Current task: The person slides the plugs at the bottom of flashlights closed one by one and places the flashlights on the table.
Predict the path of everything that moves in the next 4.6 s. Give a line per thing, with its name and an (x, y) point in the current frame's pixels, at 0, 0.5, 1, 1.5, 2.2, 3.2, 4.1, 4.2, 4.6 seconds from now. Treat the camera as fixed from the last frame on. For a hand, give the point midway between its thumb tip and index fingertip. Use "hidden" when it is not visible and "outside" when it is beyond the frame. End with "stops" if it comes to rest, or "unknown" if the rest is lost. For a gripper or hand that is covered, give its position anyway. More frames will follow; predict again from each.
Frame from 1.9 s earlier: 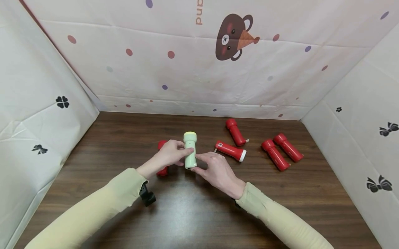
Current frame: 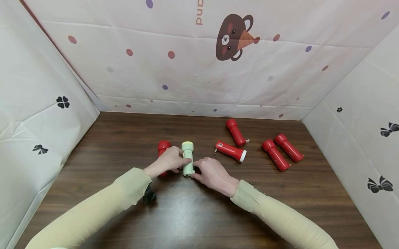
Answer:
left hand: (188, 164) (187, 162) (186, 162) (186, 156) (197, 147) (216, 152) (234, 150) (234, 150) (237, 151)
right hand: (193, 174) (193, 174) (192, 173) (192, 171) (202, 173) (219, 175) (235, 170) (236, 169) (241, 167)

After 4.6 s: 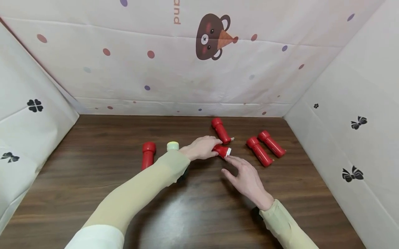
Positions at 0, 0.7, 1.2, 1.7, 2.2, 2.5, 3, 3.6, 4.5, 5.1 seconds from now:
red flashlight with white rim: (218, 149) (217, 152) (215, 155) (214, 144) (210, 139) (208, 137) (201, 137) (195, 139) (193, 145) (193, 146)
left hand: (221, 150) (218, 154) (216, 157) (216, 145) (213, 140) (210, 137) (204, 135) (199, 138) (196, 144) (195, 146)
right hand: (225, 165) (225, 165) (224, 165) (220, 160) (211, 155) (209, 153) (203, 152) (200, 157) (201, 164) (201, 165)

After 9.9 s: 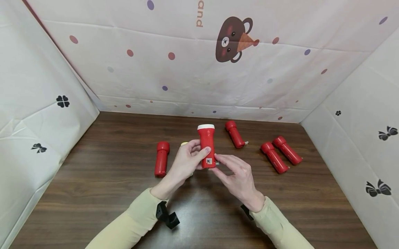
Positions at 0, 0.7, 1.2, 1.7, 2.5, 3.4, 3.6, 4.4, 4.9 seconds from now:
red flashlight with white rim: (207, 146) (207, 146) (208, 146) (208, 145) (211, 152) (214, 157) stops
left hand: (210, 147) (210, 147) (211, 147) (210, 146) (212, 153) (218, 162) (217, 163) stops

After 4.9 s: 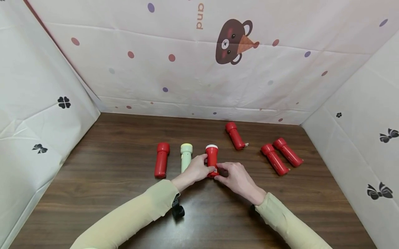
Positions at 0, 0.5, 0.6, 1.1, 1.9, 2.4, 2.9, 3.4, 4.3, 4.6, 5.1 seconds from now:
left hand: (214, 164) (213, 165) (214, 166) (212, 164) (211, 163) (213, 159) (214, 152) (220, 150) (226, 150) (228, 151) (229, 152)
right hand: (217, 174) (217, 174) (217, 174) (217, 174) (216, 174) (219, 171) (225, 161) (234, 142) (236, 137) stops

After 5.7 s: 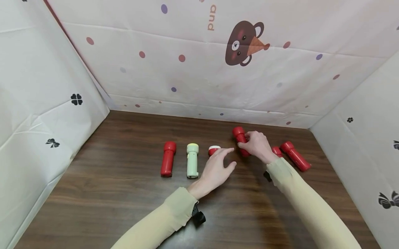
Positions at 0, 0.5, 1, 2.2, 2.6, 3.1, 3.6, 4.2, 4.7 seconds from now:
all-red flashlight: (242, 141) (246, 144) (252, 142) (247, 146) (237, 147) (228, 148) (227, 149) stops
left hand: (237, 156) (243, 157) (250, 157) (245, 165) (235, 166) (226, 168) (224, 168) stops
right hand: (245, 141) (249, 143) (256, 141) (252, 147) (241, 148) (231, 151) (229, 152) stops

